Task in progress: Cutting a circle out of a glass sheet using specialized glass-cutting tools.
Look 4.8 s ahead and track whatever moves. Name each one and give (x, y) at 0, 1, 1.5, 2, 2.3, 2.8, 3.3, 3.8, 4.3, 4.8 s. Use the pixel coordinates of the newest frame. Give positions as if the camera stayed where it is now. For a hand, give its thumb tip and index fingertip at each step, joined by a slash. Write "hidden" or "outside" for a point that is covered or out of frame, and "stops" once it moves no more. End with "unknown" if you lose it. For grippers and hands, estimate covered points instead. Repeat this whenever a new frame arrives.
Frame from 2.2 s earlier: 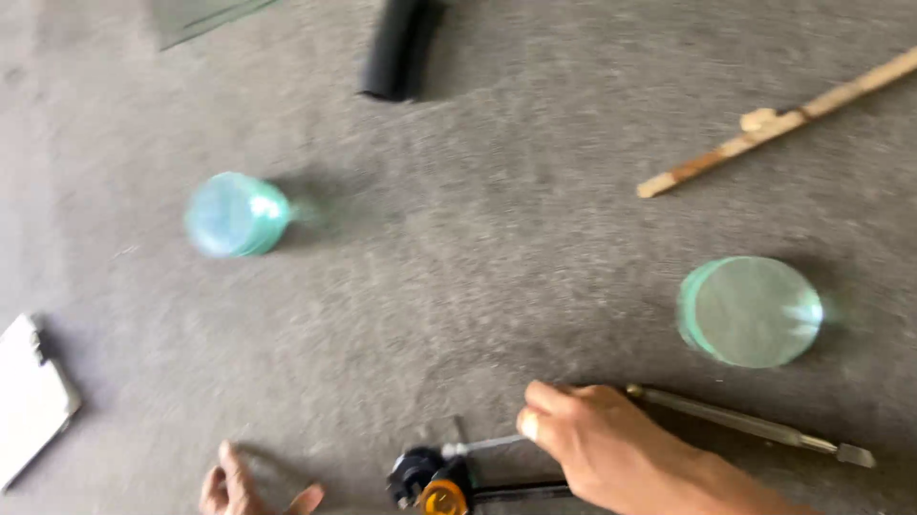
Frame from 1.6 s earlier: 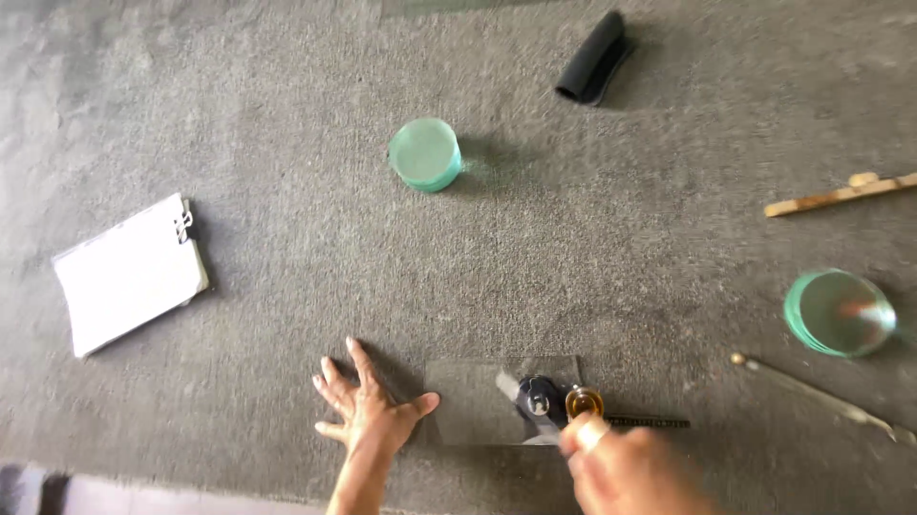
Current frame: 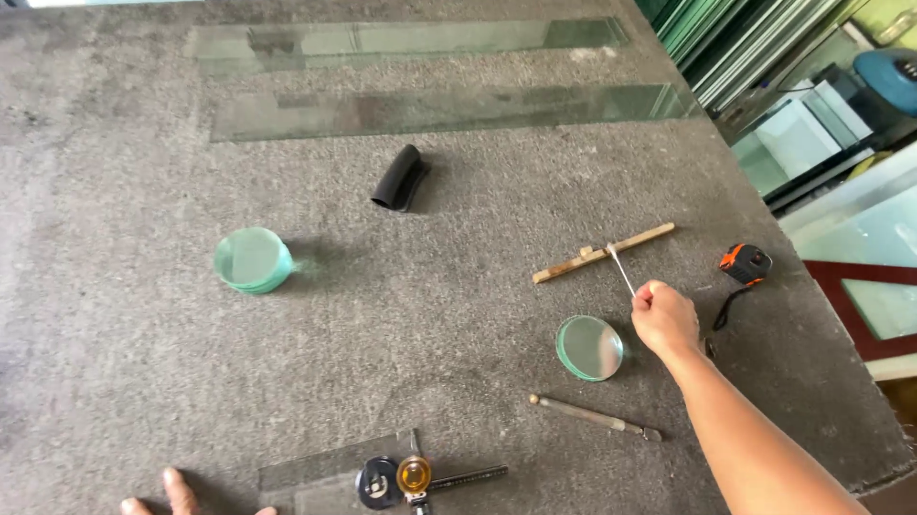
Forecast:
black circle glass cutter with orange knob: (408, 481) (433, 467) (424, 502) outside outside outside outside (374, 450) (415, 423) (435, 448)
clear glass piece with scored circle: (332, 479) (358, 483) (356, 480) (340, 485) (332, 478) (335, 478) (343, 470) (374, 457) (382, 458) (369, 459)
right hand: (641, 300)/(644, 300) (500, 466)/(503, 452) outside outside/(323, 499) outside outside/(280, 512) outside (322, 462)/(318, 378) (404, 397)/(440, 338) (448, 458)/(506, 420)

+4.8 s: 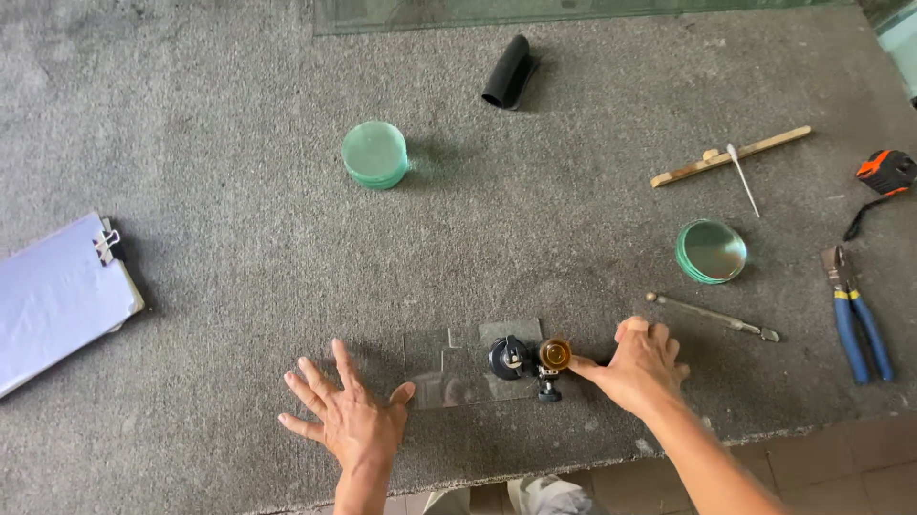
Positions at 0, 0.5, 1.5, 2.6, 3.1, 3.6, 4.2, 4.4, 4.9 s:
black circle glass cutter with orange knob: (542, 360) (535, 367) (514, 273) (490, 247) stops
pen-style glass cutter with brass end: (712, 316) (712, 316) (704, 322) (594, 411) (595, 465) (559, 468) (542, 467) (539, 469) (550, 483)
clear glass piece with scored circle: (473, 363) (473, 363) (473, 363) (494, 386) (497, 385) (501, 383) (503, 383) (501, 382) (499, 376)
left hand: (412, 393)/(334, 345) (532, 400)/(499, 333) (506, 294)/(498, 279) (428, 343)/(378, 309) (424, 337)/(375, 305) stops
right hand: (563, 368)/(621, 339) (543, 359)/(553, 326) (731, 337)/(757, 315) (599, 439)/(608, 424) (538, 441)/(541, 425) (512, 423)/(520, 420) (495, 413)/(505, 419) (491, 414)/(504, 422) (511, 436)/(523, 439)

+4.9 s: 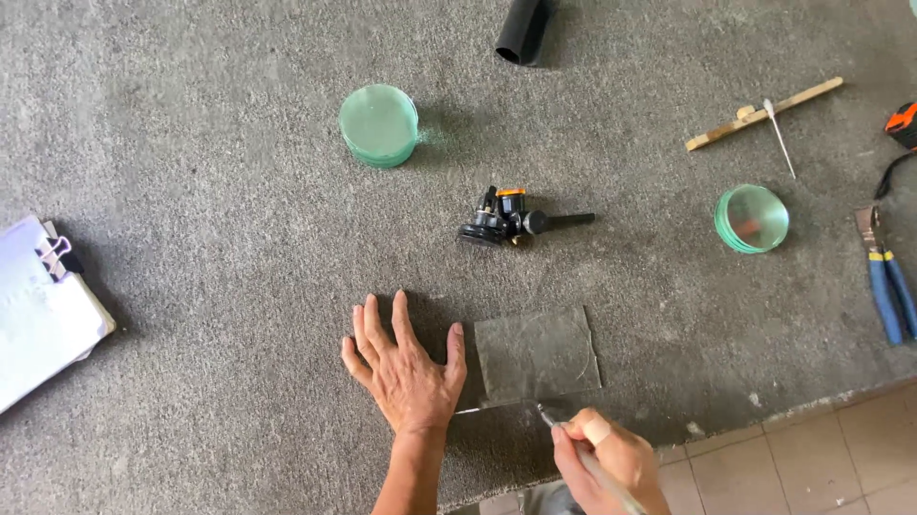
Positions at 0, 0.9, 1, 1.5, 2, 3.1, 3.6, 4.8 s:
pen-style glass cutter with brass end: (593, 466) (580, 396) (579, 372) (669, 378) (624, 416) (635, 403) (617, 376) (683, 296)
clear glass piece with scored circle: (526, 359) (514, 365) (512, 358) (522, 353) (538, 345) (613, 339) (622, 337) (596, 320)
left hand: (455, 328)/(397, 297) (453, 331)/(391, 297) (454, 334)/(394, 301) (481, 377)/(434, 373) (517, 361)/(454, 364) (559, 355)/(561, 362) (558, 358)/(564, 363) (591, 319)/(558, 295)
right hand: (563, 429)/(577, 431) (541, 358)/(556, 370) (556, 360)/(568, 372) (666, 401)/(660, 401) (655, 425)/(655, 421) (684, 399)/(664, 410) (669, 366)/(629, 353) (761, 299)/(775, 263)

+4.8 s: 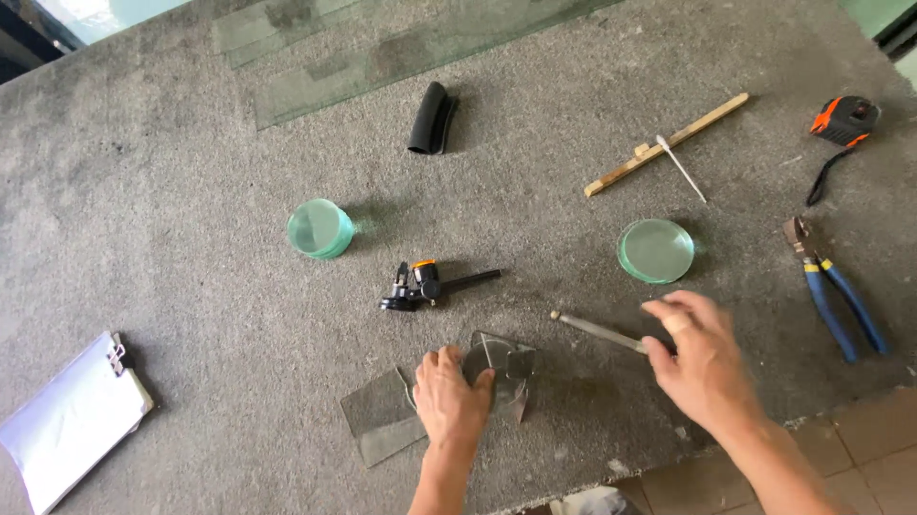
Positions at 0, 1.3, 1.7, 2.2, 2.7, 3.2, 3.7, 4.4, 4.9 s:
clear glass piece with scored circle: (499, 372) (571, 469) (583, 476) (586, 470) (605, 490) (603, 477) (597, 485) (561, 474) (552, 473)
blue-handled pliers: (827, 283) outside outside outside outside outside outside outside outside
left hand: (487, 372)/(455, 352) (570, 462)/(527, 408) (579, 468)/(534, 412) (576, 464)/(538, 413) (602, 483)/(600, 420) (603, 482)/(587, 418) (582, 488)/(549, 463) (562, 466)/(556, 406) (557, 474)/(536, 397)
right hand: (650, 340)/(656, 304) outside outside outside outside outside outside outside outside

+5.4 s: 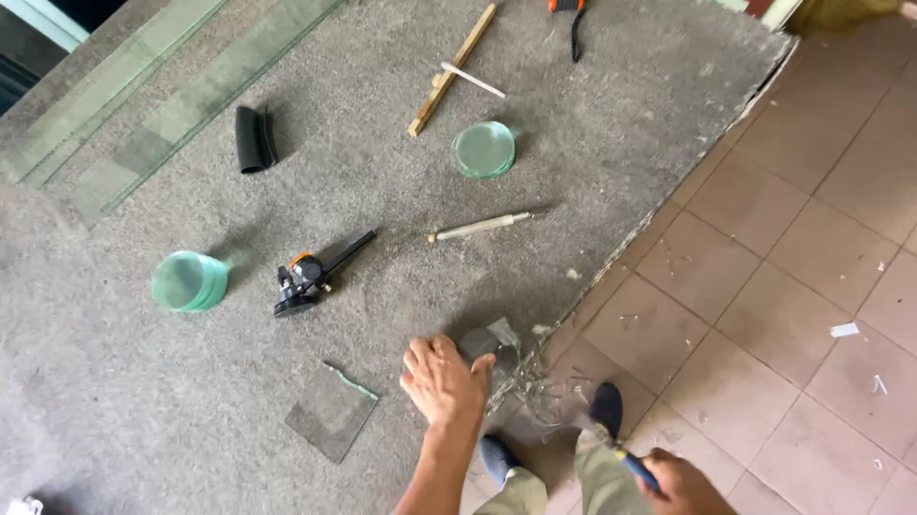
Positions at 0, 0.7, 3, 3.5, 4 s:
clear glass piece with scored circle: (491, 358) (490, 365) (459, 170) (493, 123) (465, 156)
blue-handled pliers: (628, 459) (574, 432) hidden hidden hidden
left hand: (487, 360)/(440, 343) (488, 363)/(468, 312) (447, 180)/(432, 172) (515, 139)/(459, 117) (343, 379)/(293, 392)
right hand: (640, 482)/(639, 474) (603, 465)/(578, 443) unknown

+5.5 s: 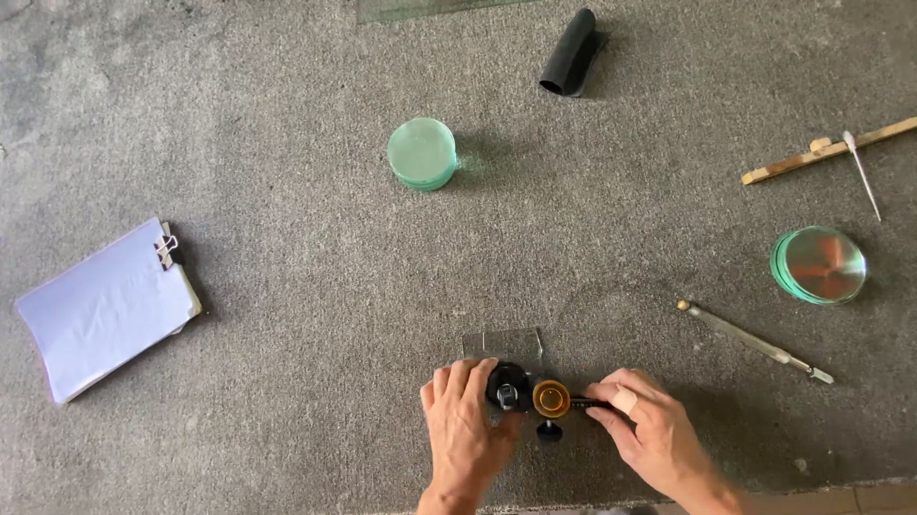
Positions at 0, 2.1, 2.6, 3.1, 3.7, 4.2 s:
black circle glass cutter with orange knob: (542, 399) (547, 391) (545, 372) (546, 367) (518, 363) (522, 368)
small square glass offcut: (502, 365) (513, 411) (526, 366) (523, 359) (516, 338) (511, 340)
left hand: (511, 417)/(494, 360) (504, 381)/(487, 350) (513, 382)/(493, 331) (514, 379)/(493, 336) (508, 386)/(490, 345) (505, 386)/(486, 342)

